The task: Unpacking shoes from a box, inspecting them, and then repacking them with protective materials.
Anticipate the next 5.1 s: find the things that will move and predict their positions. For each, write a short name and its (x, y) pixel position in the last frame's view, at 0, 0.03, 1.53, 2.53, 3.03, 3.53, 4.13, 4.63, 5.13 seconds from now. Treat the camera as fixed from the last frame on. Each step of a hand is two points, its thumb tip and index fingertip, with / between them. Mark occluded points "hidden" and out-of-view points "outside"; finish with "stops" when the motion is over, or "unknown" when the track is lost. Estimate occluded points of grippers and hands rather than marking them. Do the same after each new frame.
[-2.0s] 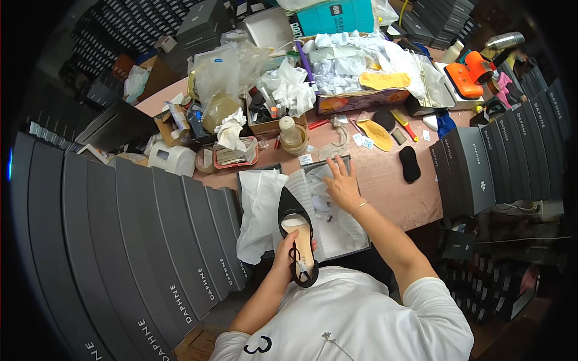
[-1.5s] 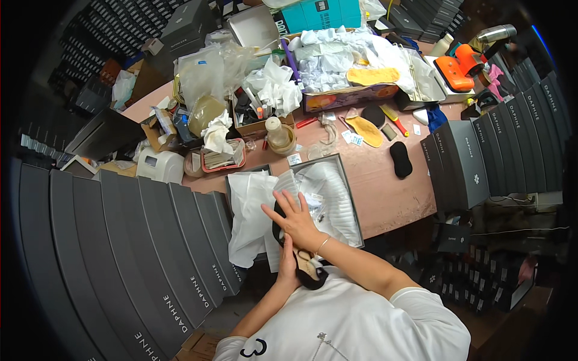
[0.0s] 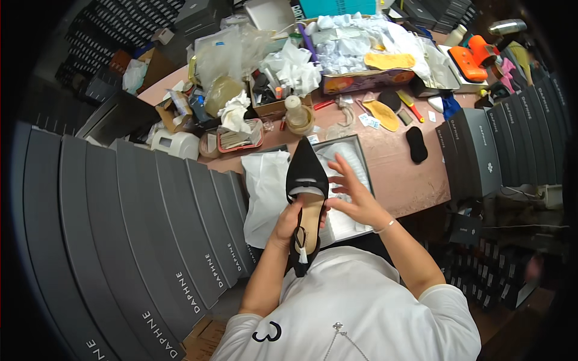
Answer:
black pointed high-heel shoe: (307, 204) (302, 201) (335, 193) (349, 186) (395, 151) (404, 160) stops
white translucent shoe bag: (336, 171) (336, 171) (336, 171) (336, 171) (336, 171) (336, 171) (336, 171) (336, 171) (313, 192)
white ribbed foam sheet: (343, 194) (343, 194) (343, 194) (343, 194) (343, 194) (352, 187) (378, 164) (388, 166) (421, 164)
left hand: (300, 194)/(325, 204) (296, 190)/(321, 202) (286, 180)/(296, 176) (298, 171)/(303, 169) (307, 186)/(308, 182) (342, 195)/(341, 196) (391, 195)/(391, 177) (324, 195)/(317, 180) (305, 170)/(320, 172)
right hand: (327, 203)/(329, 165) (331, 205)/(333, 169) (373, 188)/(348, 195) (382, 193)/(360, 193) (388, 188)/(393, 171) (372, 186)/(372, 183) (358, 233)/(352, 222) (341, 173)/(338, 149) (342, 176)/(343, 161)

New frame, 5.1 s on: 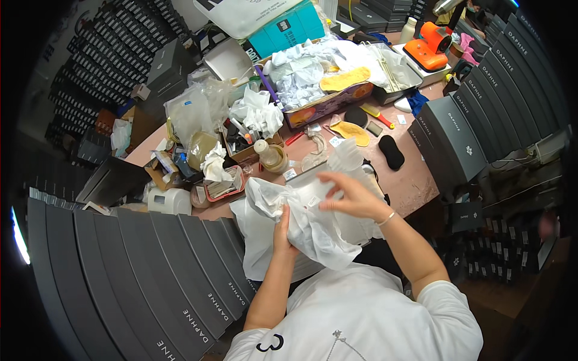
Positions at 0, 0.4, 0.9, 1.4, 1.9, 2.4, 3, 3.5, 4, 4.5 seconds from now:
black pointed high-heel shoe: (294, 221) (297, 222) (282, 226) (285, 220) (288, 219) (301, 216) (321, 224) (303, 237) (303, 241) (302, 242)
white translucent shoe bag: (298, 223) (305, 231) (283, 227) (293, 229) (296, 222) (304, 220) (255, 206) (252, 220) stops
left hand: (286, 205)/(301, 203) (300, 220)/(296, 211) (263, 215)/(270, 208) (297, 225)/(291, 213) (283, 216)/(283, 204) (245, 208)/(253, 200) (276, 231)/(273, 221) (280, 231)/(309, 229) (281, 236)/(308, 232) (278, 242)/(304, 233)
right hand: (316, 204)/(316, 190) (300, 217)/(305, 213) (324, 235)/(328, 234) (317, 215)/(316, 218) (318, 237)/(312, 220) (337, 225)/(332, 205) (338, 213)/(347, 198) (305, 231)/(299, 218) (309, 235)/(299, 221) (305, 248)/(296, 221)

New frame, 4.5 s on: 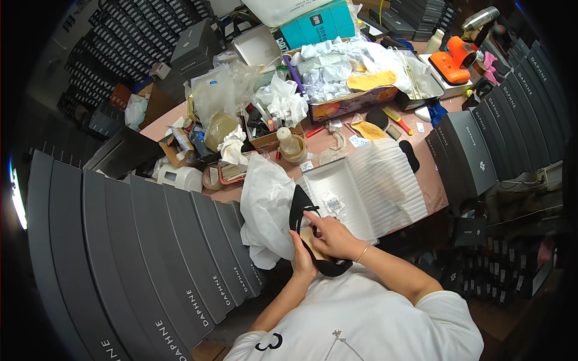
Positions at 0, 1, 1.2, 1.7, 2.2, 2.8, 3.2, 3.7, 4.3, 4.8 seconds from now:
black pointed high-heel shoe: (312, 235) (318, 243) (316, 244) (309, 236) (301, 231) (318, 250) (310, 245) (317, 249) (310, 228) (316, 227)
white foam toe insert: hidden hidden hidden (302, 224) (330, 188) (327, 179) (327, 179) (327, 179) (324, 180) (312, 215)
white tissue stuffing wad: (307, 221) (315, 230) (314, 229) (329, 187) stops
left hand: (288, 232)/(314, 226) (295, 238)/(317, 233) (298, 239)/(322, 235) (281, 229)/(310, 225) (275, 228)/(301, 221) (288, 207)/(301, 211) (287, 206)/(299, 208) (289, 212)/(306, 208) (284, 225)/(313, 217) (295, 221)/(317, 216)
right hand: (315, 241)/(309, 212) (313, 248)/(311, 207) (307, 245)/(306, 204) (312, 229)/(314, 217) (324, 217)/(327, 207) (288, 237)/(303, 236) (303, 260)/(303, 249) (327, 227)/(323, 232) (329, 182)/(338, 174) (323, 224)/(323, 220)

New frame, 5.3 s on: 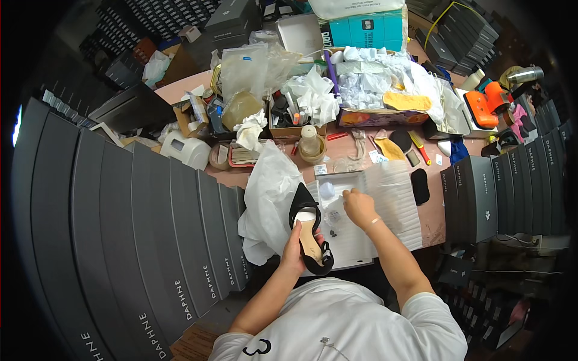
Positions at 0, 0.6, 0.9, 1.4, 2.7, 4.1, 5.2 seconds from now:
black pointed high-heel shoe: (309, 230) (324, 241) (308, 235) (319, 228) (345, 235) (331, 223) (325, 226)
white tissue stuffing wad: (327, 190) (327, 190) (329, 190) (320, 216) (349, 213) hidden hidden
left hand: (297, 220)/(314, 224) (319, 233)/(322, 232) (297, 227)/(310, 228) (310, 222)/(316, 219) (336, 251)/(346, 232) (316, 204)/(337, 207) (308, 223)/(331, 239)
right hand: (346, 203)/(347, 196) (321, 218)/(322, 187) (330, 199)/(335, 181) (319, 226)/(330, 220) (357, 215)/(365, 189) (401, 222)/(398, 209) (365, 238)/(353, 235)

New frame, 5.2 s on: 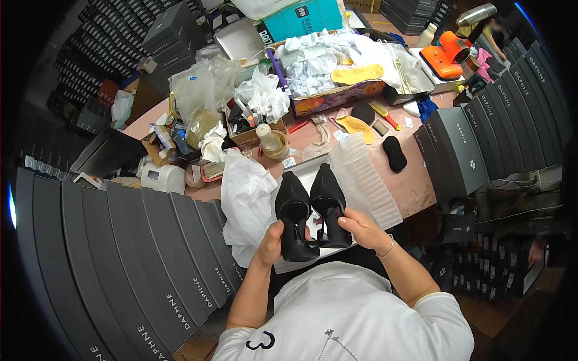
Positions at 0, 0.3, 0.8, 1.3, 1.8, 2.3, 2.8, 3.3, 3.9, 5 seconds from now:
black pointed high-heel shoe: (330, 206) (332, 210) (328, 218) (330, 218) (346, 219) (355, 209) (368, 181) (373, 187) stops
black pointed high-heel shoe: (294, 217) (300, 218) (299, 226) (298, 225) (293, 225) (305, 212) (313, 209) (331, 219) (380, 196) (351, 228)
white translucent shoe bag: (248, 200) (248, 200) (248, 200) (248, 200) (248, 200) (248, 200) (248, 200) (247, 202) (315, 161) (323, 163)
left hand: (276, 217)/(305, 228) (282, 206)/(312, 214) (276, 205)/(304, 202) (285, 209)/(300, 207) (275, 202)/(296, 205) (286, 197)/(307, 204) (314, 211)/(320, 212) (275, 178)/(271, 167) (302, 184)/(289, 190) (326, 197)/(325, 192)
right hand: (338, 218)/(327, 218) (340, 213)/(327, 212) (335, 210)/(323, 196) (334, 209)/(324, 195) (354, 199)/(336, 196) (362, 195)/(348, 192) (363, 171)/(367, 161) (363, 250)/(341, 229) (414, 216)/(377, 212) (364, 260)/(361, 235)

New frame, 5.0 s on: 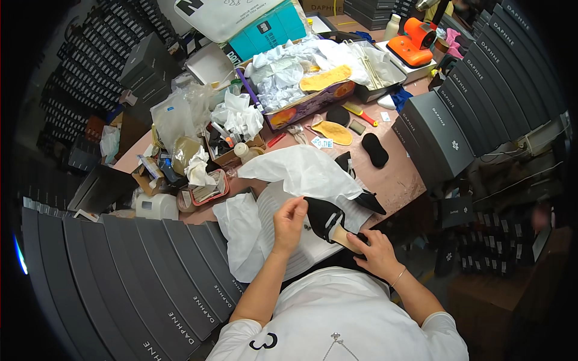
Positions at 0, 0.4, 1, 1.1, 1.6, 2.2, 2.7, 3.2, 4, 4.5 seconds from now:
black pointed high-heel shoe: (359, 188) (359, 188) (359, 188) (359, 188) (359, 188) (359, 188) (359, 188) (359, 188) (359, 188) (316, 199)
black pointed high-heel shoe: (339, 230) (341, 245) (341, 222) (340, 221) (325, 184) (301, 180) (352, 190) (305, 220) hidden hidden
white translucent shoe bag: (300, 171) (295, 169) (288, 167) (293, 174) (330, 198) (298, 178) (352, 190) (305, 220) hidden hidden
white ribbed foam sheet: (303, 235) (303, 235) (303, 235) (303, 235) (303, 235) (303, 235) (303, 235) (284, 231) (307, 207) (327, 194)
small clear packet of heel tips: (305, 225) (305, 225) (305, 225) (305, 225) (305, 225) (305, 212) (305, 203) hidden hidden hidden
left hand: (307, 204)/(306, 199) (286, 200)/(288, 185) (302, 216)/(310, 192) (309, 229)/(320, 204) (357, 283)/(375, 260) (321, 224)/(307, 205) (302, 201)/(302, 197) (300, 274)/(294, 271) (306, 240)/(303, 227) (298, 215)/(319, 212)
right hand: (358, 259)/(350, 236) (382, 273)/(356, 248) (379, 224)/(344, 226) (372, 229)/(341, 221) (318, 208)/(324, 182) (371, 202)/(340, 198) (345, 214)/(342, 202) (319, 220)/(324, 199) (349, 207)/(355, 189) (335, 231)/(325, 212)

